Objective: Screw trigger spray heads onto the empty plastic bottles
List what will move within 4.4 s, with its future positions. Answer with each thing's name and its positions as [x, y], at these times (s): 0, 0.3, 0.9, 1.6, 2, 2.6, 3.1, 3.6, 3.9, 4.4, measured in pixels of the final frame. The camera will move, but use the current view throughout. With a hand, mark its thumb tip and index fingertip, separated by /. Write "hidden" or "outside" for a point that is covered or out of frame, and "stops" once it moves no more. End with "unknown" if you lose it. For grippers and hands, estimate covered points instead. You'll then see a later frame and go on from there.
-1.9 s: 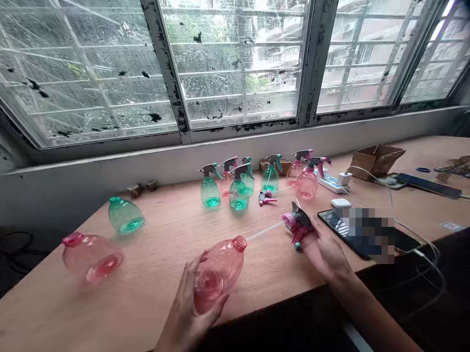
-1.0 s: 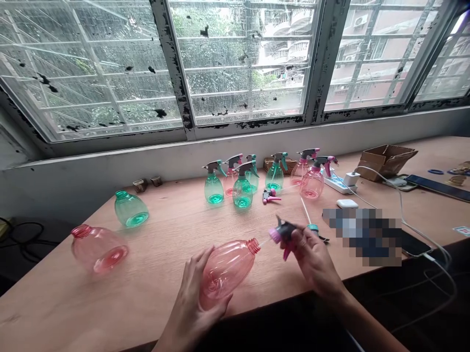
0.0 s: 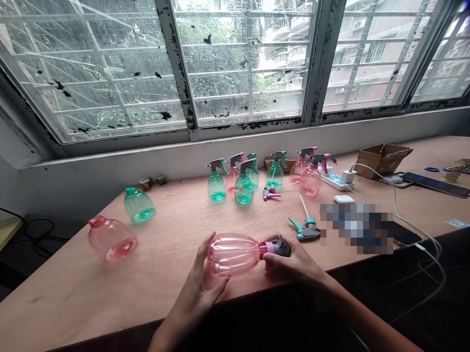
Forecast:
left hand: [225, 272]/[212, 235] [226, 271]/[209, 234] [225, 283]/[207, 237] [228, 289]/[203, 238] [227, 291]/[204, 235] [223, 285]/[207, 238] [225, 283]/[208, 238] [226, 284]/[208, 238] [224, 290]/[211, 241] [225, 290]/[210, 240]

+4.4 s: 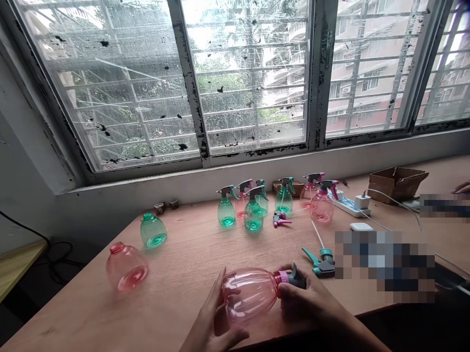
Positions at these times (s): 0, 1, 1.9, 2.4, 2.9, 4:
left hand: [241, 331]/[224, 269] [241, 321]/[222, 265] [241, 324]/[221, 267] [243, 327]/[222, 266] [245, 333]/[222, 265] [241, 324]/[226, 270]

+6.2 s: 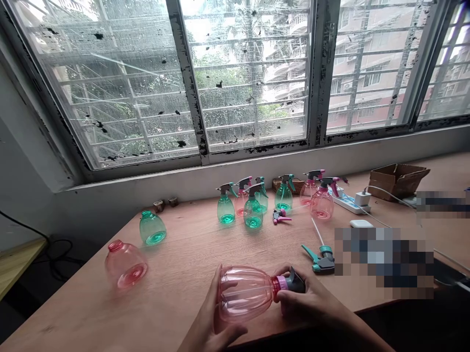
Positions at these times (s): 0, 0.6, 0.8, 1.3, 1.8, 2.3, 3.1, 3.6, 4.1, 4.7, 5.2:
left hand: [240, 323]/[221, 266] [240, 324]/[221, 266] [240, 317]/[219, 264] [240, 314]/[219, 263] [239, 315]/[219, 263] [237, 313]/[220, 264] [240, 327]/[222, 269] stops

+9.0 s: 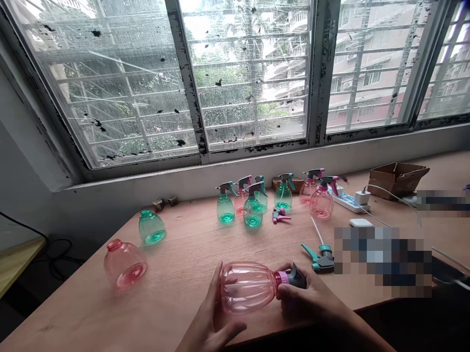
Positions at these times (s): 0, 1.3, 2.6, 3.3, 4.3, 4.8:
pink and gray spray head: [295, 279] [295, 277] [295, 276] [294, 278] [293, 279] [293, 269]
left hand: [238, 319]/[221, 264] [240, 316]/[222, 262] [238, 313]/[223, 263] [238, 318]/[225, 267] [245, 324]/[230, 271] [246, 321]/[227, 268]
right hand: [278, 288]/[276, 279] [278, 285]/[277, 279] [279, 286]/[276, 278] [278, 285]/[277, 282] [279, 278]/[279, 282] [309, 312]/[281, 270]

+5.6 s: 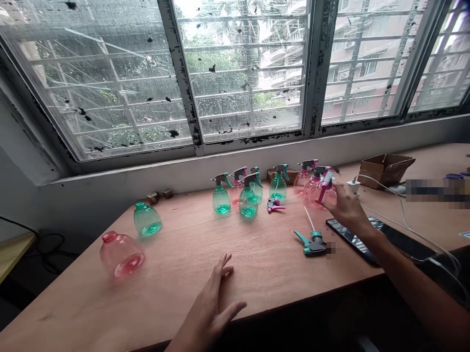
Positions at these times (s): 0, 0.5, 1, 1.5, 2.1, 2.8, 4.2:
pink plastic bottle: [314, 194] [312, 202] stops
pink and gray spray head: [324, 179] [316, 180] stops
pink plastic bottle: [122, 254] [122, 254] [122, 254] [160, 265] [228, 266] [230, 265] [238, 264]
pink and gray spray head: [275, 205] [275, 205] [275, 205] [269, 209] [284, 276] [322, 271] [280, 260]
left hand: [239, 301]/[228, 253] [240, 301]/[231, 256] [111, 246]/[69, 240] [165, 267]/[149, 243] [237, 280]/[216, 248] [226, 278]/[216, 247] [237, 277]/[217, 246]
right hand: [317, 196]/[326, 184] [305, 198]/[316, 187] unknown

